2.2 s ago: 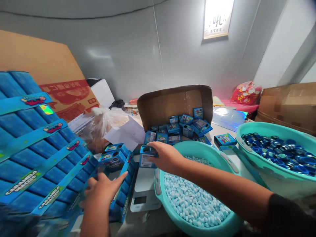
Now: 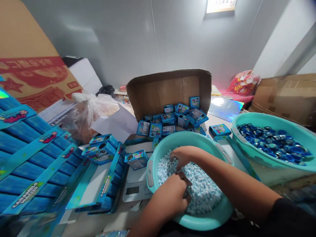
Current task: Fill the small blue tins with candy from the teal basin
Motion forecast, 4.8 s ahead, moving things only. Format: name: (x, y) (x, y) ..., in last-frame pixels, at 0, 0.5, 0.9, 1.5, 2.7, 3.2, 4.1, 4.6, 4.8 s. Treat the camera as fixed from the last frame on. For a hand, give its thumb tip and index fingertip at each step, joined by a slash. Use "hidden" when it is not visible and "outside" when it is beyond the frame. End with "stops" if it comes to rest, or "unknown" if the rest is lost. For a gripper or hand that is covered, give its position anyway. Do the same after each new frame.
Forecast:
small blue candy tin: (136, 159) (136, 159) (137, 159) (150, 149) (136, 160) (138, 161) (138, 161) (149, 148) (146, 146)
left hand: (188, 197)/(194, 190) (190, 202)/(198, 194) (141, 160)/(133, 151) (149, 157)/(157, 146) (141, 161)/(131, 157) (114, 173)/(97, 165) (130, 159)/(114, 149) (150, 159)/(156, 147) (154, 157)/(161, 146)
right hand: (179, 170)/(171, 161) (180, 176)/(177, 169) (180, 175)/(175, 168) (179, 176)/(174, 168) (180, 176)/(172, 164) (180, 177)/(177, 168) stops

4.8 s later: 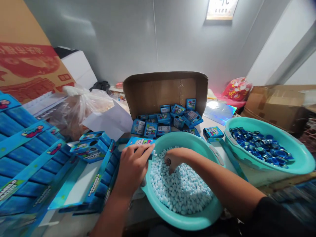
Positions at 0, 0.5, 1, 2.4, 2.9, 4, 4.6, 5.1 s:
small blue candy tin: (141, 146) (144, 151) (130, 160) (132, 161) (140, 149) (129, 163) (132, 163) (132, 163)
left hand: (148, 158)/(157, 147) (143, 160)/(152, 149) (134, 163)/(122, 154) (137, 167)/(132, 160) (140, 160)/(142, 147) (134, 166)/(124, 159) (133, 208)/(130, 209) (133, 206)/(132, 209)
right hand: (173, 179)/(169, 169) (173, 176)/(170, 168) (173, 176)/(169, 168) (173, 176)/(169, 168) (173, 176)/(169, 167) (173, 173)/(169, 168) (174, 172)/(170, 168) (173, 166)/(172, 162)

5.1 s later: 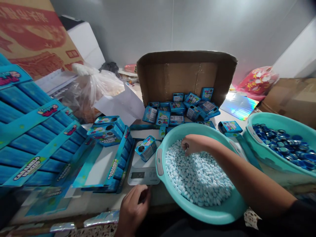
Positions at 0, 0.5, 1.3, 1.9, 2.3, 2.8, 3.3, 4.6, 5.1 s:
small blue candy tin: (146, 148) (146, 148) (146, 148) (146, 148) (146, 148) (146, 148) (146, 148) (139, 149) (121, 146)
left hand: (149, 189)/(149, 193) (147, 189)/(147, 192) (144, 188)/(147, 191) (148, 187)/(148, 192) (148, 187)/(149, 190) (150, 188)/(150, 191) (118, 134)/(104, 140) (142, 150)/(134, 146) unknown
right hand: (187, 156)/(185, 152) (163, 148)/(162, 146) (144, 152)/(138, 150) (145, 147)/(143, 148) (143, 146)/(141, 148) (138, 147)/(146, 152) (175, 156)/(182, 159) (177, 157)/(181, 157) (178, 157)/(180, 155)

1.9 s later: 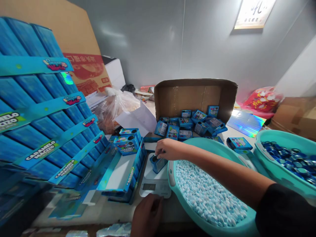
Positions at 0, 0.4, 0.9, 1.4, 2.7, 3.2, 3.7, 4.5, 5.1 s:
small blue candy tin: (159, 163) (159, 163) (159, 163) (159, 163) (154, 158) (139, 154) (123, 150) (130, 147) (124, 148)
left hand: (160, 198)/(159, 204) (160, 200)/(160, 203) (162, 200)/(162, 204) (137, 144)/(125, 149) (158, 159)/(150, 156) unknown
right hand: (159, 157)/(157, 158) (157, 156)/(156, 158) (154, 156)/(161, 161) (186, 168)/(193, 172) (188, 169)/(191, 170) (189, 168)/(190, 168) (189, 174)/(190, 172) (191, 175)/(188, 171) (192, 175)/(188, 169)

